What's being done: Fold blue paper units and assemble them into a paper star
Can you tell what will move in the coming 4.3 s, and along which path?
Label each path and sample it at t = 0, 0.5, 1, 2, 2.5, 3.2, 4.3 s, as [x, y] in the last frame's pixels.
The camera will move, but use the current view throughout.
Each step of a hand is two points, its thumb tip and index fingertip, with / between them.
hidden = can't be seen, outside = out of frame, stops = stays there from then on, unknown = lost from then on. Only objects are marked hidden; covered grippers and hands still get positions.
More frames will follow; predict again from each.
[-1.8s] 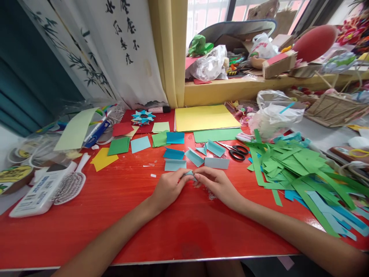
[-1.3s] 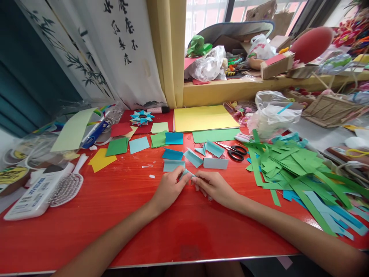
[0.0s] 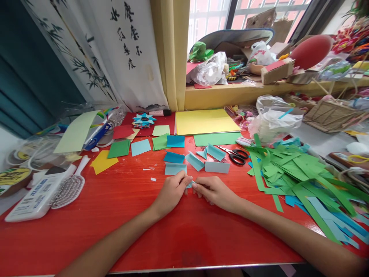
small folded light blue paper unit: [190, 185] [192, 175] [194, 175] [191, 170] [188, 184] [191, 184] [189, 144]
left hand: [191, 176]/[188, 189] [192, 176]/[188, 188] [191, 177]/[190, 188] [184, 171]/[186, 179] [190, 175]/[189, 180] [191, 182]/[187, 192] [187, 173]/[189, 175]
right hand: [194, 184]/[199, 197] [198, 176]/[200, 188] [198, 175]/[201, 185] [197, 172]/[203, 184] [195, 186]/[202, 197] [196, 188]/[199, 199] [200, 174]/[194, 165]

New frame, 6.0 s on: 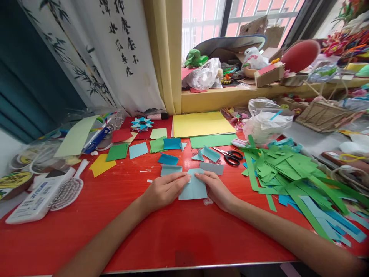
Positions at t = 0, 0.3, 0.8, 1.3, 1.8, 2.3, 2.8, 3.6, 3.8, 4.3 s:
left hand: [181, 188]/[192, 179] [181, 186]/[192, 177] [183, 186]/[192, 177] [184, 184]/[190, 176] [185, 176]/[188, 180] [184, 175]/[186, 180] [184, 176]/[185, 181] [186, 178]/[186, 184] stops
right hand: [196, 172]/[191, 177] [196, 172]/[191, 177] [196, 174]/[189, 177] [193, 178]/[190, 179] [190, 185]/[184, 171] [190, 182]/[185, 183] [188, 186]/[189, 190] [188, 184]/[191, 189] [189, 182]/[192, 188] [195, 174]/[196, 178]

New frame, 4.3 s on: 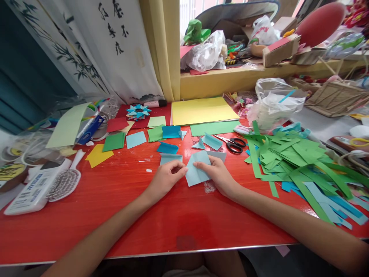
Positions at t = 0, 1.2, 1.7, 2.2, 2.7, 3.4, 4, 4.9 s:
creased light blue paper square: [198, 168] [194, 179] [193, 177] [192, 165] [191, 154] [189, 157] [188, 160] [187, 161]
left hand: [188, 168]/[185, 174] [186, 166]/[185, 172] [184, 163]/[184, 172] [178, 158]/[180, 166] [185, 165]/[184, 170] [187, 168]/[185, 172] [187, 167]/[183, 168] [185, 167]/[182, 169]
right hand: [196, 163]/[197, 167] [196, 165]/[186, 161] [196, 166]/[186, 164] [200, 155]/[192, 153] [197, 159]/[195, 169] [194, 165]/[192, 169] [193, 168]/[189, 170] [191, 169]/[188, 170]

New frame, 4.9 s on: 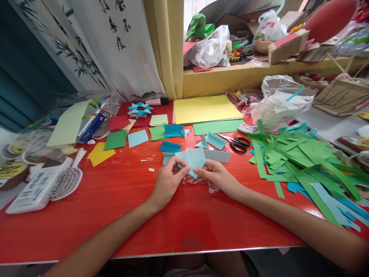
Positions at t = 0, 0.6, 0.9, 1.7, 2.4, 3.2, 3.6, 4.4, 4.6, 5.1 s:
creased light blue paper square: [191, 161] [193, 162] [193, 162] [190, 168] [196, 175] [197, 180] [193, 174] [196, 169] [194, 163] [190, 158]
left hand: [190, 167]/[186, 169] [190, 168]/[186, 171] [189, 167]/[187, 168] [182, 160]/[180, 160] [186, 177]/[194, 174] [191, 175]/[194, 174] [186, 162]/[188, 160] [190, 164]/[189, 162] [188, 162]/[184, 163] [196, 168]/[187, 157]
right hand: [196, 169]/[193, 170] [193, 174]/[191, 184] [194, 173]/[193, 181] [199, 160]/[196, 165] [200, 162]/[192, 163] [197, 169]/[194, 171] [201, 158]/[193, 165] [197, 165]/[194, 169] [195, 173]/[192, 165] [197, 166]/[193, 169]

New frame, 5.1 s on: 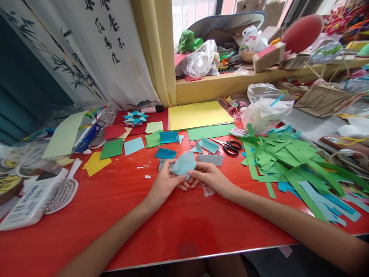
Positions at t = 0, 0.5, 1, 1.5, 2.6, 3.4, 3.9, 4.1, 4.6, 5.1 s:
creased light blue paper square: [184, 164] [186, 163] [186, 164] [185, 168] [181, 191] [185, 168] [189, 173] [190, 174] [190, 181] [190, 181]
left hand: [189, 173]/[182, 163] [182, 166]/[185, 167] [184, 169]/[185, 174] [187, 173]/[186, 174] [189, 180]/[185, 184] [181, 168]/[176, 174] [181, 168]/[182, 166] [180, 167]/[183, 165] [185, 170]/[183, 172] [186, 172]/[186, 172]
right hand: [190, 172]/[188, 174] [191, 170]/[191, 176] [192, 171]/[192, 177] [189, 176]/[193, 181] [189, 186]/[193, 191] [193, 165]/[192, 171] [193, 165]/[192, 168] [195, 164]/[189, 162] [194, 168]/[186, 170] [192, 168]/[189, 168]

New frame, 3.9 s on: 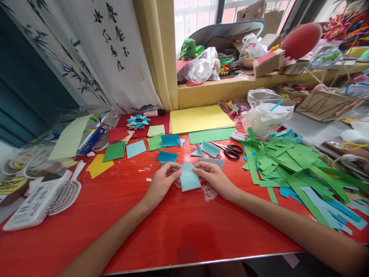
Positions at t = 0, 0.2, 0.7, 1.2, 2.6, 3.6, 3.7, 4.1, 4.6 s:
creased light blue paper square: [189, 177] [190, 178] [190, 185] [190, 184] [188, 193] [189, 175] stops
left hand: [182, 171]/[182, 170] [181, 170]/[183, 169] [185, 174]/[183, 175] [187, 175]/[187, 176] [187, 177]/[186, 184] [184, 174]/[184, 174] [183, 173]/[183, 170] [183, 174]/[183, 167] [181, 168]/[188, 169]
right hand: [194, 169]/[192, 172] [195, 168]/[189, 165] [195, 171]/[187, 173] [192, 172]/[189, 172] [189, 183]/[195, 188] [193, 170]/[188, 169] stops

